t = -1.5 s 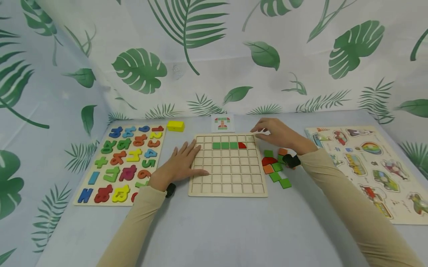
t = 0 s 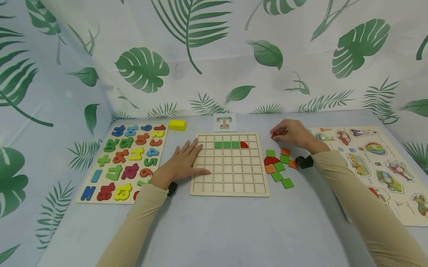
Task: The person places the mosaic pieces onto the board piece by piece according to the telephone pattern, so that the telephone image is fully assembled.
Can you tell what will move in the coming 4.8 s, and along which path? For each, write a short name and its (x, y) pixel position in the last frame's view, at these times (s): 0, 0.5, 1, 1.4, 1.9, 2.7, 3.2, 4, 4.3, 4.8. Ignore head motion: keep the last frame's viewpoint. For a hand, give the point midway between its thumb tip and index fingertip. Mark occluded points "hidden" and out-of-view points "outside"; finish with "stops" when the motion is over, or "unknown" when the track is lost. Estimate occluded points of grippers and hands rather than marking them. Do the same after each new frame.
red quarter-circle tile: (274, 135) (274, 136) (274, 136) (256, 131) (218, 136) (210, 143) stops
right hand: (280, 136) (280, 135) (278, 137) (260, 133) (224, 138) (218, 143) stops

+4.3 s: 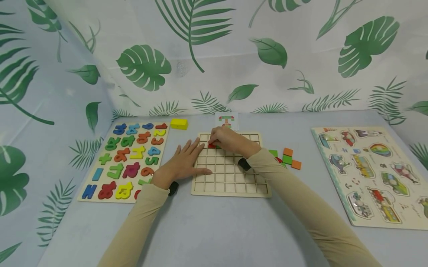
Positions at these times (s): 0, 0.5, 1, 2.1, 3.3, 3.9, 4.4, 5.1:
light green square tile: (274, 153) (274, 153) (274, 153) (272, 153) (273, 152) (273, 150) (261, 146) (248, 151)
right hand: (217, 144) (220, 145) (259, 138) (277, 154) (279, 153) (279, 151) (267, 146) (255, 149)

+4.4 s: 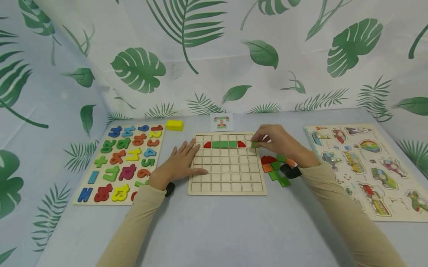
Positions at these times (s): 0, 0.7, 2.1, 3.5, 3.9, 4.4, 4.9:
light green square tile: (255, 145) (243, 150) stops
right hand: (261, 145) (249, 149) (248, 151) (279, 147) (287, 156) stops

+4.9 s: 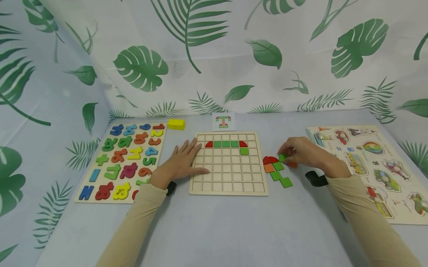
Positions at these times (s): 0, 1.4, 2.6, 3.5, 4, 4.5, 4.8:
light green square tile: (282, 158) (227, 143) (209, 151) stops
right hand: (289, 160) (234, 144) (215, 148) (214, 150) (214, 150) (215, 151) (221, 151)

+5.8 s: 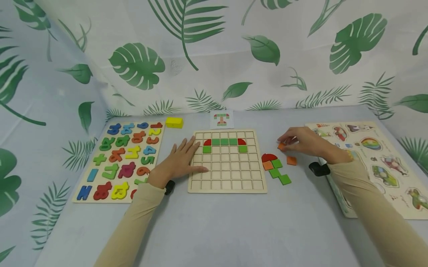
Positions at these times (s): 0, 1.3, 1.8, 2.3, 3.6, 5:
orange square tile: (282, 147) (282, 147) (280, 146) (250, 132) (225, 148) (224, 149)
right hand: (286, 147) (288, 149) (285, 148) (255, 134) (230, 148) (231, 151)

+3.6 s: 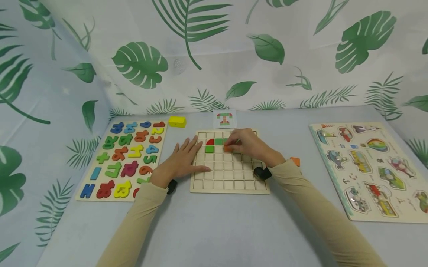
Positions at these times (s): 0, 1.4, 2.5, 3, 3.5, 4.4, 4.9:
right hand: (233, 148) (234, 151) (281, 149) (298, 164) stops

